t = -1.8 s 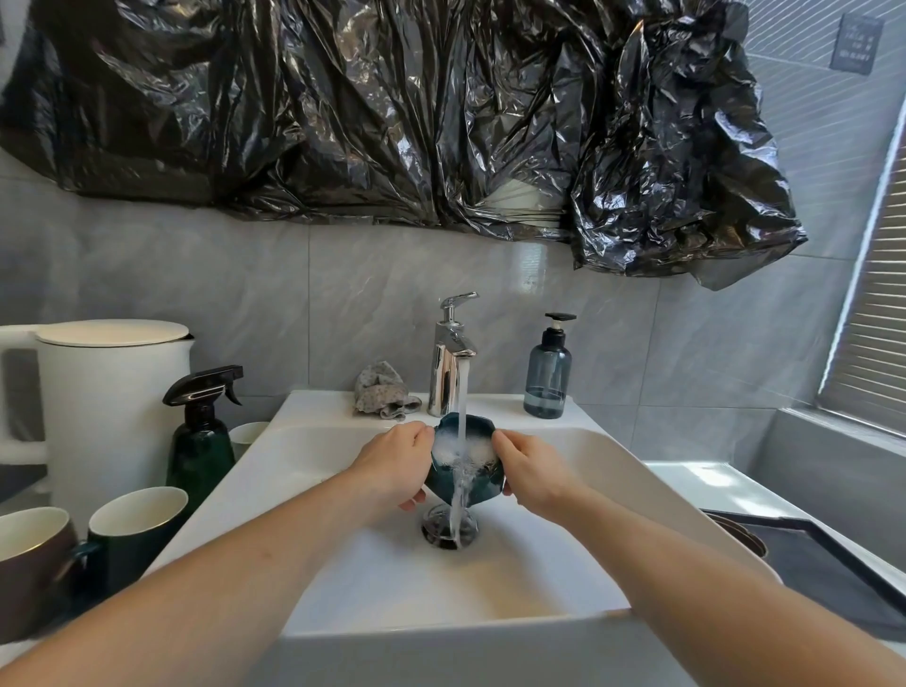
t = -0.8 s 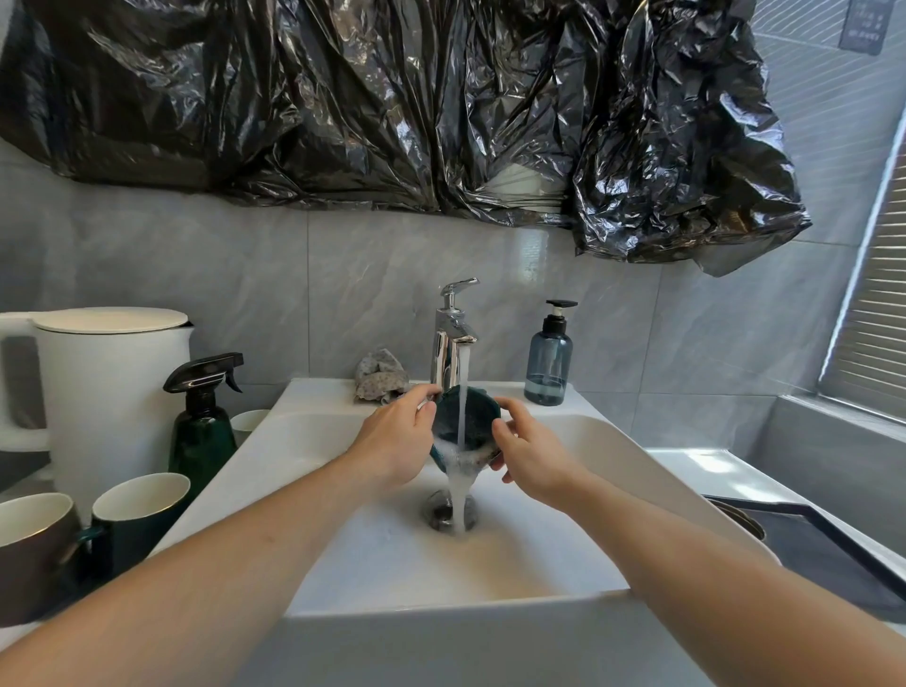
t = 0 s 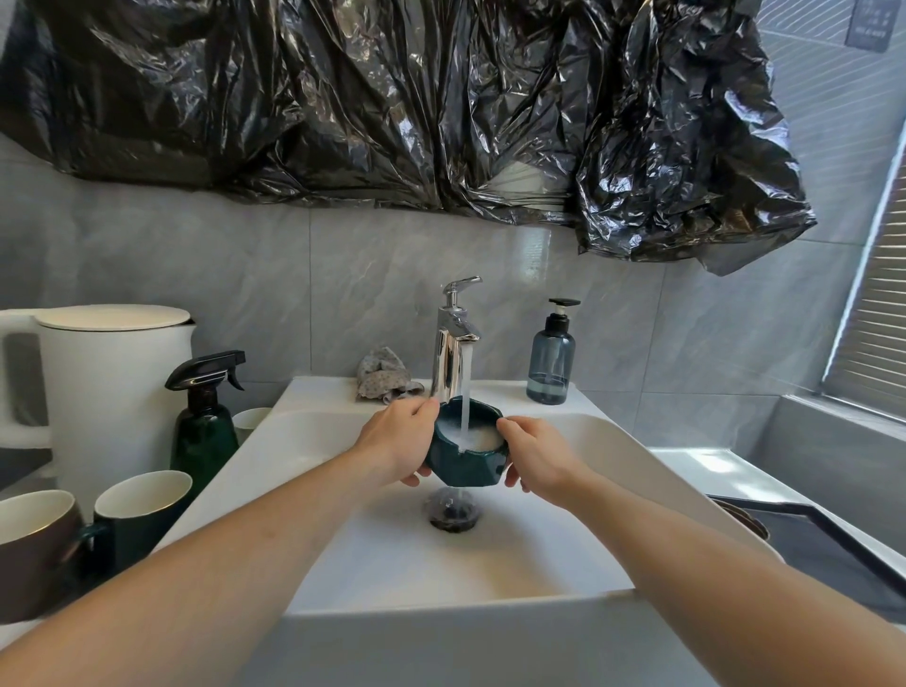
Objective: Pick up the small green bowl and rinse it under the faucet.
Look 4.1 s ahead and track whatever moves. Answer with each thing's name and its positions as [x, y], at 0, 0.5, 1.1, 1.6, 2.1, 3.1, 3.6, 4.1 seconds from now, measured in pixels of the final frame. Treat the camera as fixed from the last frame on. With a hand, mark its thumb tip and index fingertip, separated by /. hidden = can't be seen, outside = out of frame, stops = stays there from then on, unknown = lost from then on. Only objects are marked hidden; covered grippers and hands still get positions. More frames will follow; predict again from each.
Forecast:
left hand: [430, 400]/[444, 425] [424, 405]/[441, 432] [424, 408]/[441, 437] [426, 408]/[438, 439] [440, 407]/[448, 436] [440, 415]/[447, 402] [432, 408]/[443, 402] [434, 402]/[441, 415]
right hand: [505, 424]/[494, 451] [505, 421]/[494, 453] [503, 415]/[499, 449] [506, 422]/[500, 460] [506, 420]/[506, 452] [507, 413]/[490, 395] [499, 406]/[482, 392] [498, 411]/[496, 450]

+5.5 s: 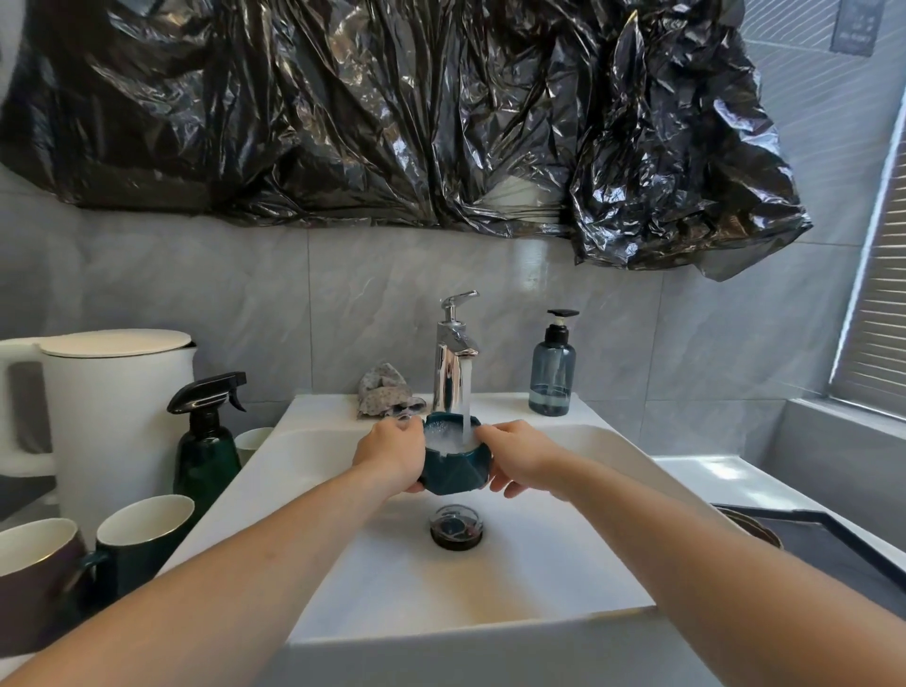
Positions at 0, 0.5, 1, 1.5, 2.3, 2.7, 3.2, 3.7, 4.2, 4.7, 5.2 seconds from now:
small dark green faceted bowl: [454, 453] [445, 451] [448, 454] [468, 456] [467, 453] [469, 450] [470, 436] [469, 432] [470, 452] [466, 459] [460, 458]
left hand: [412, 417]/[418, 435] [401, 413]/[400, 429] [412, 411]/[408, 433] [441, 441]/[437, 452] [442, 423]/[446, 438] [438, 428]/[451, 441] [436, 420]/[450, 410] [438, 419]/[447, 401] [439, 431]/[444, 425] [430, 424]/[439, 441] [419, 426]/[429, 448]
right hand: [483, 428]/[476, 455] [465, 422]/[461, 455] [476, 429]/[465, 456] [500, 431]/[498, 471] [496, 427]/[494, 460] [499, 425]/[493, 449] [499, 414]/[481, 419] [499, 420]/[475, 397] [504, 428]/[485, 441] [496, 433]/[490, 465] [486, 429]/[480, 465]

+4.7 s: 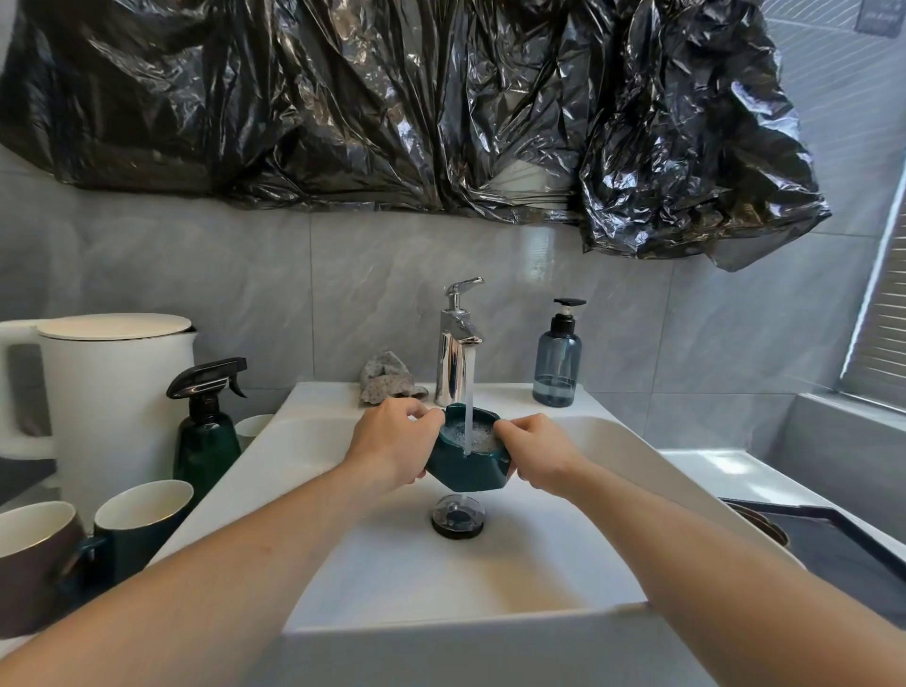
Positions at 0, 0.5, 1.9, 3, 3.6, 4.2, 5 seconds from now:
small dark green faceted bowl: [469, 449] [463, 448] [466, 451] [477, 445] [479, 438] [474, 430] [467, 428]
left hand: [433, 412]/[441, 431] [421, 415]/[431, 437] [429, 421]/[433, 442] [443, 432]/[450, 450] [444, 430]/[458, 449] [443, 418]/[460, 410] [440, 407]/[441, 394]
right hand: [499, 423]/[493, 456] [489, 419]/[483, 455] [495, 424]/[492, 461] [509, 416]/[509, 450] [507, 408]/[501, 424] [505, 411]/[490, 412] [501, 426]/[475, 400]

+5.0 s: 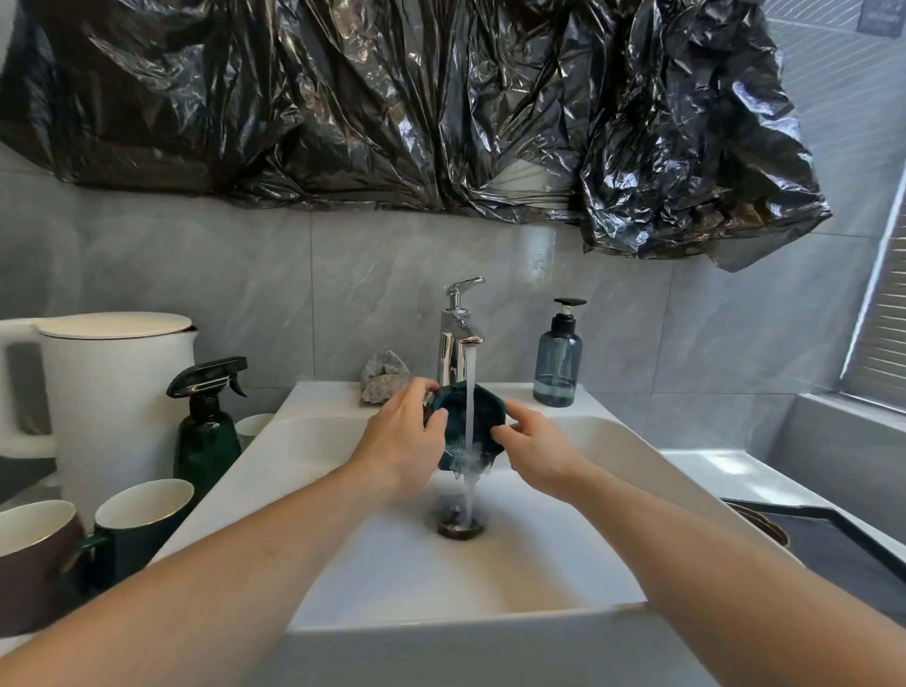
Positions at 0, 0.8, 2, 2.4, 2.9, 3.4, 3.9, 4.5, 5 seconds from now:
small dark green faceted bowl: [467, 428] [461, 438] [471, 452] [467, 450] [468, 453] [469, 455] [469, 456] [470, 456] [471, 463]
left hand: [440, 406]/[442, 394] [434, 396]/[432, 403] [428, 420]/[435, 447] [426, 417]/[432, 446] [424, 423]/[428, 453] [426, 425]/[432, 455] [428, 424]/[433, 454] [431, 425]/[435, 455] [434, 431]/[437, 463]
right hand: [501, 426]/[476, 400] [493, 436]/[478, 452] [500, 422]/[493, 458] [498, 429]/[492, 461] [499, 430]/[495, 465] [499, 429]/[492, 466] [499, 428]/[492, 464] [503, 429]/[501, 465] [501, 430]/[500, 469]

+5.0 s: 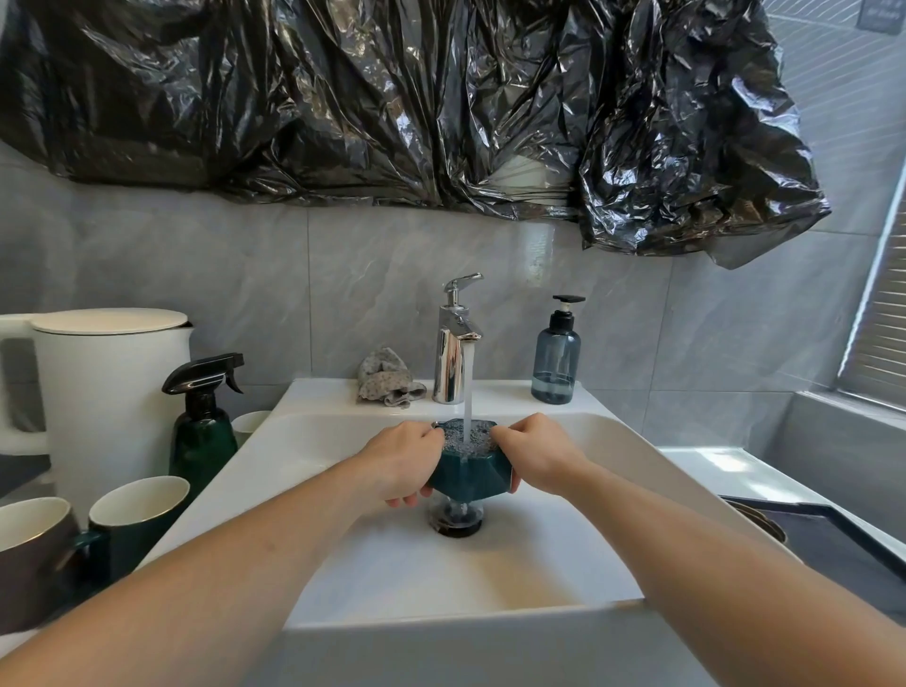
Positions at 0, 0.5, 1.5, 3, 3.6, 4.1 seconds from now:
small dark green faceted bowl: [469, 460] [466, 463] [472, 450] [473, 442] [476, 454] [470, 462]
left hand: [431, 428]/[434, 460] [428, 430]/[428, 463] [435, 424]/[436, 447] [446, 432]/[456, 425] [441, 442]/[446, 461] [431, 441]/[436, 467]
right hand: [499, 427]/[498, 466] [495, 438]/[493, 469] [501, 425]/[497, 448] [499, 410]/[492, 410] [500, 419]/[513, 450] [498, 429]/[500, 463]

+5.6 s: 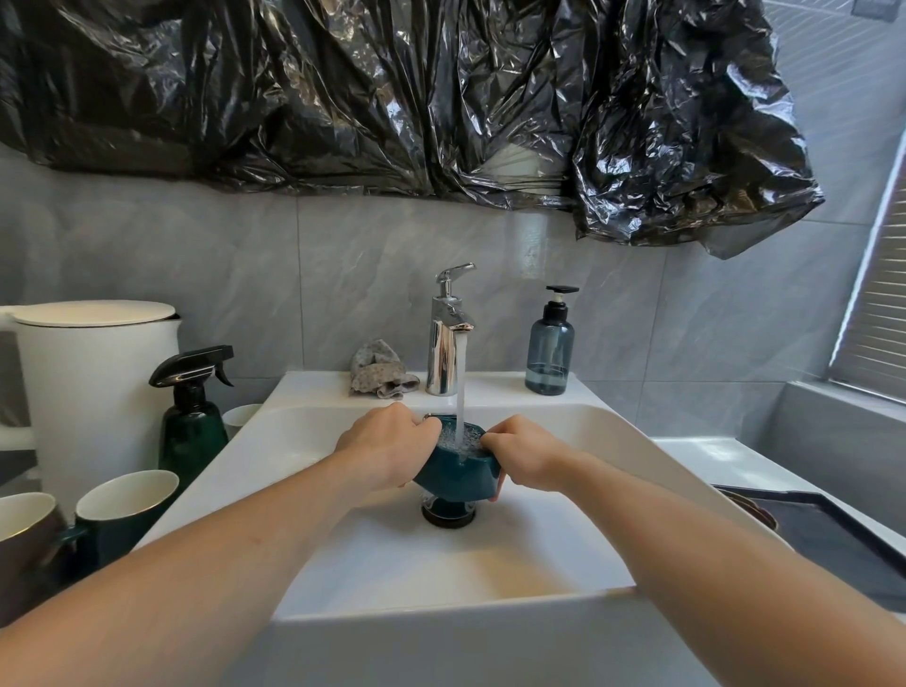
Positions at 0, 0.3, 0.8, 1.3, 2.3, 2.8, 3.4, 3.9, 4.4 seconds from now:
small dark green faceted bowl: [457, 459] [458, 457] [459, 447] [460, 442] [465, 451] [464, 439] stops
left hand: [424, 422]/[412, 451] [424, 419]/[407, 447] [424, 411]/[414, 442] [424, 411]/[416, 438] [424, 430]/[427, 454] [432, 421]/[438, 440] [432, 406]/[444, 388] [436, 408]/[443, 379] [446, 426]/[443, 390]
right hand: [488, 435]/[480, 467] [488, 439]/[482, 466] [490, 427]/[481, 449] [490, 421]/[486, 444] [491, 418]/[491, 443] [494, 413]/[489, 432] [492, 407]/[478, 405] [495, 412]/[477, 394] [494, 418]/[475, 396]

